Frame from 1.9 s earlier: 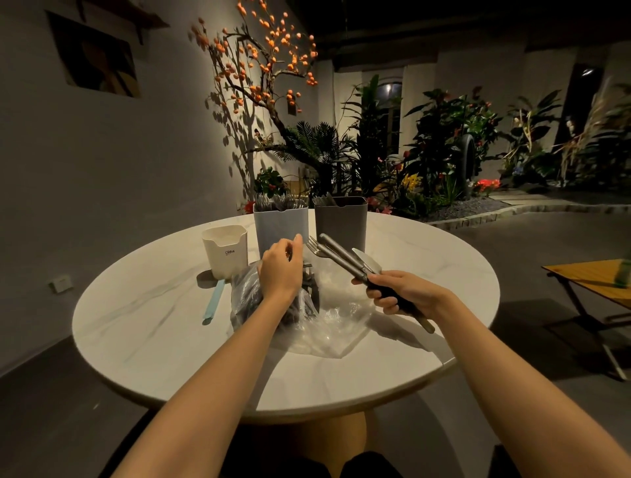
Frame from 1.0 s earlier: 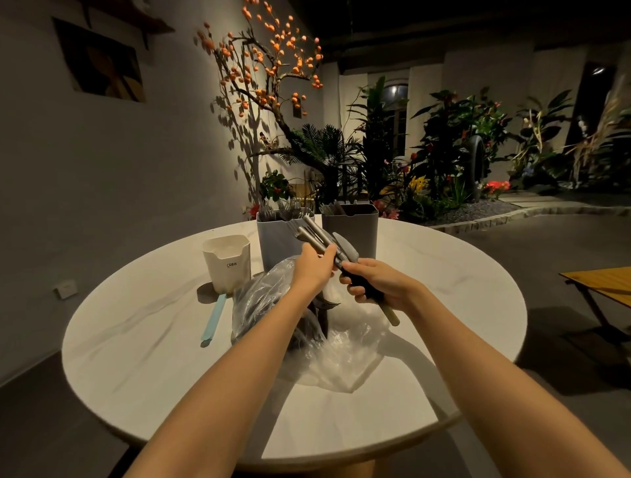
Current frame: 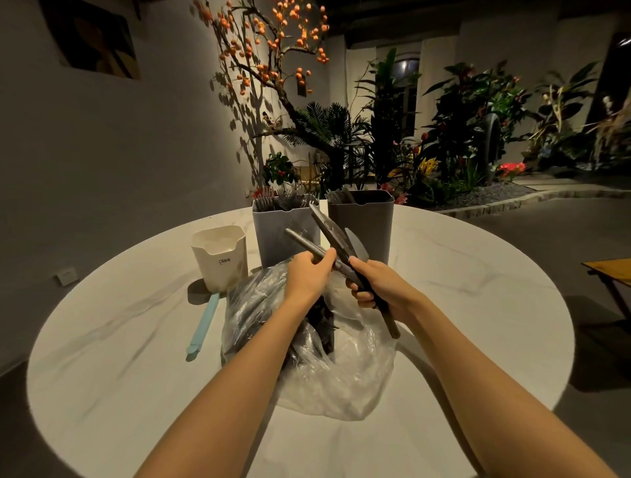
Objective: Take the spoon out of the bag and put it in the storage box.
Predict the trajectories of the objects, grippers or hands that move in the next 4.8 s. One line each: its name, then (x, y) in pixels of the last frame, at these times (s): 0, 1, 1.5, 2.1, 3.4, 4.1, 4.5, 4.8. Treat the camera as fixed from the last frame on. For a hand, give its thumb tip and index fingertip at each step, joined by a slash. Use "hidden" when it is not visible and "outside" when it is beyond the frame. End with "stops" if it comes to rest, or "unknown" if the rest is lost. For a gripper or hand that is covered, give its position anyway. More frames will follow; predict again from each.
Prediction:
bunch of dark plastic cutlery, mostly knives: (350, 264) (342, 269) (341, 271) (338, 275) (373, 282) stops
left hand: (332, 248)/(331, 270) (301, 229)/(316, 248) (317, 236)/(308, 250) (298, 241)/(296, 250) (239, 256)/(241, 253) (239, 259)/(233, 268) (229, 262)/(224, 270) (219, 244)/(219, 244)
right hand: (348, 257)/(345, 277) (338, 270)/(336, 281) (332, 279)/(329, 282) (338, 283)/(332, 291) (363, 274)/(362, 294) (360, 269)/(375, 294) stops

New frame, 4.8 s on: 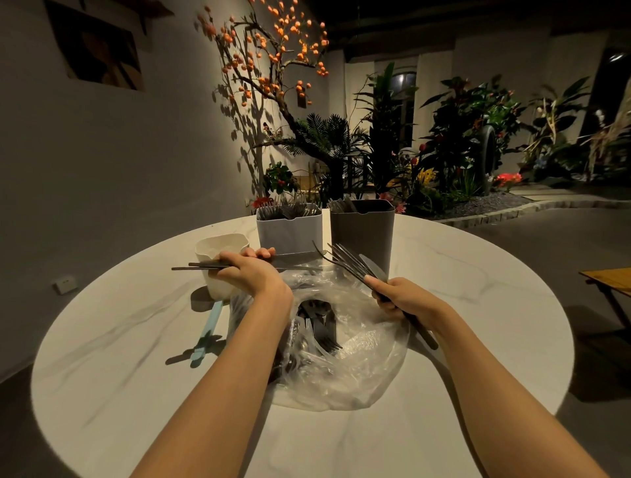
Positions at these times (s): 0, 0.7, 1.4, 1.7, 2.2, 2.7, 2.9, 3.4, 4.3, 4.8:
bunch of dark plastic cutlery, mostly knives: (377, 288) (376, 286) (372, 279) (371, 283) (368, 285) (370, 283) (369, 282) (357, 283) (342, 271) (335, 272)
left hand: (224, 252)/(224, 251) (251, 233)/(266, 245) (356, 270)/(356, 263) (356, 264)/(342, 266) (353, 265)/(347, 268) (343, 252)/(326, 269) (345, 256)/(325, 293) (316, 262)/(325, 267) (336, 254)/(334, 263) (349, 253)/(336, 266)
right hand: (363, 277)/(377, 303) (366, 276)/(363, 297) (363, 280)/(363, 295) (363, 271)/(359, 296) (354, 295)/(361, 311) (354, 287)/(359, 303) (355, 287)/(360, 302) (352, 287)/(354, 303) (343, 270)/(341, 286) (346, 282)/(341, 276)

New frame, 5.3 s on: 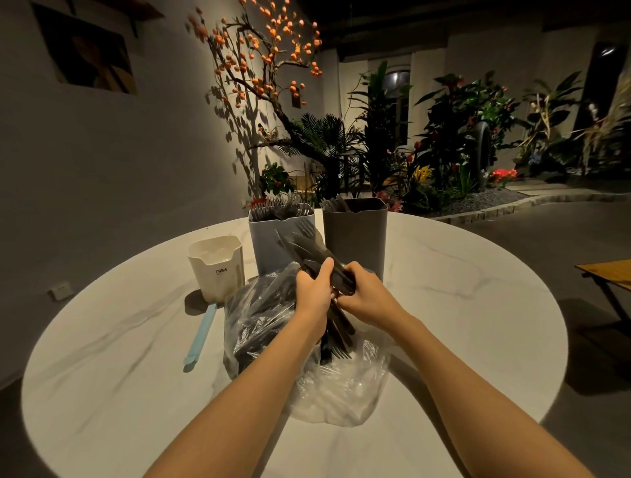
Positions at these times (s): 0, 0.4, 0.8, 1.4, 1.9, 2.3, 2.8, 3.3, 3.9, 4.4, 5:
bunch of dark plastic cutlery, mostly knives: (326, 274) (325, 272) (313, 272) (311, 269) (310, 271) (320, 257) (338, 256) (333, 252) (321, 210) (310, 178) (321, 177)
dark plastic fork: (323, 256) (338, 260) (333, 262) (346, 254) (348, 256) (366, 250) (367, 259) (361, 254) (365, 217) (375, 188) (377, 187)
left hand: (330, 258)/(325, 267) (320, 257)/(314, 262) (307, 249)/(302, 262) (309, 248)/(326, 257) (307, 246)/(320, 258) (331, 235)/(339, 256) (359, 249)/(350, 244) (344, 230)/(355, 251) (329, 191)/(338, 214) (304, 151)/(321, 169) (324, 158)/(339, 177)
right hand: (331, 296)/(336, 278) (326, 295)/(333, 280) (330, 276)/(341, 293) (343, 264)/(338, 286) (350, 267)/(350, 285) (359, 264)/(352, 262) (361, 251)/(354, 261) (354, 240)/(346, 253) (358, 205)/(346, 212) (370, 184)/(358, 187) (369, 183)/(358, 188)

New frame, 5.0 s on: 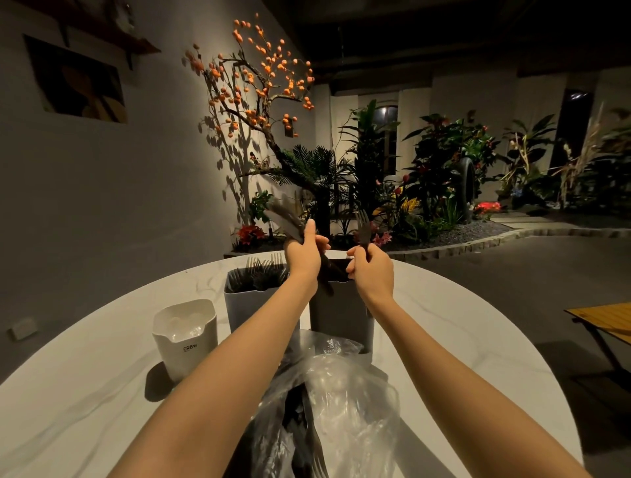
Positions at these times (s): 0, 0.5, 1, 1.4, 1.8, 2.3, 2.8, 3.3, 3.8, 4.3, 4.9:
bunch of dark plastic cutlery, mostly knives: (306, 241) (310, 239) (319, 243) (315, 244) (329, 261) (336, 268) hidden hidden hidden hidden hidden
dark plastic fork: (366, 253) (360, 253) (362, 253) (364, 253) (363, 252) (360, 253) (334, 252) (275, 256) (267, 261) (267, 273) hidden
left hand: (310, 221)/(325, 243) (320, 227)/(326, 246) (347, 249)/(327, 247) (329, 242)/(306, 212) (317, 243)/(318, 232) (333, 247)/(336, 252) (334, 229)/(333, 249) (270, 223)/(273, 234) (263, 241)/(262, 258) (264, 257)/(261, 253) (269, 265)/(279, 286)
right hand: (358, 248)/(346, 254) (355, 248)/(348, 258) (358, 248)/(350, 261) (357, 249)/(346, 257) (356, 249)/(346, 258) (355, 249)/(346, 259) (330, 245)/(320, 260) (277, 269)/(269, 278) (286, 262)/(274, 261) (282, 272)/(269, 256) (287, 267)/(284, 271)

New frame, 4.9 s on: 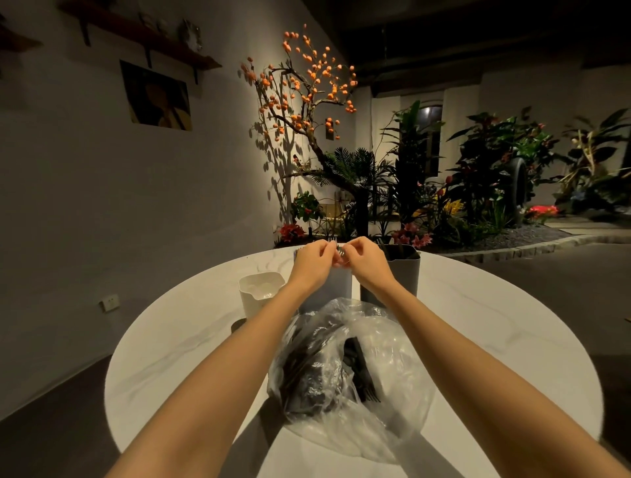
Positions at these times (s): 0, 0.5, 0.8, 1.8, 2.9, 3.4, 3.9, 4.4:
bunch of dark plastic cutlery, mostly forks: hidden hidden hidden hidden (363, 361) (368, 360) (372, 358) (380, 354)
left hand: (332, 241)/(339, 259) (342, 272)/(350, 302) (344, 297)/(353, 325) (330, 332)/(338, 315) (339, 347)/(335, 331) (333, 352)/(338, 330) (355, 359)/(342, 334) (343, 360)/(360, 350)
right hand: (346, 245)/(343, 248) (363, 281)/(354, 295) (372, 304)/(361, 317) (382, 359)/(376, 350) (348, 349)/(361, 360) (362, 355)/(367, 351) (367, 361)/(366, 354) (371, 351)/(370, 352)

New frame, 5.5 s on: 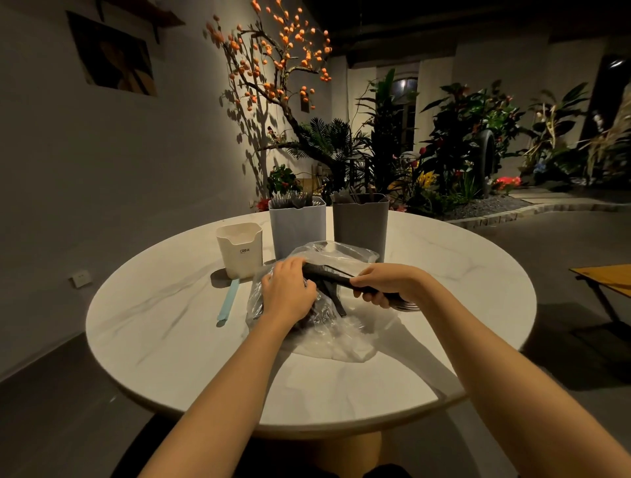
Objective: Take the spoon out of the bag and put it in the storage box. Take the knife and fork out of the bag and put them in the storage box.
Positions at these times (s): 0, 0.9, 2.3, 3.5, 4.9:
bunch of dark plastic cutlery, mostly forks: (357, 284) (390, 283) (361, 248) (338, 250) (297, 244)
left hand: (308, 276)/(306, 259) (321, 279)/(315, 260) (316, 217)/(312, 211) (323, 233)/(337, 237) (287, 222)/(297, 226)
right hand: (351, 281)/(357, 297) (386, 280)/(388, 298) (354, 237)/(348, 254) (345, 253)/(337, 256) (357, 239)/(348, 244)

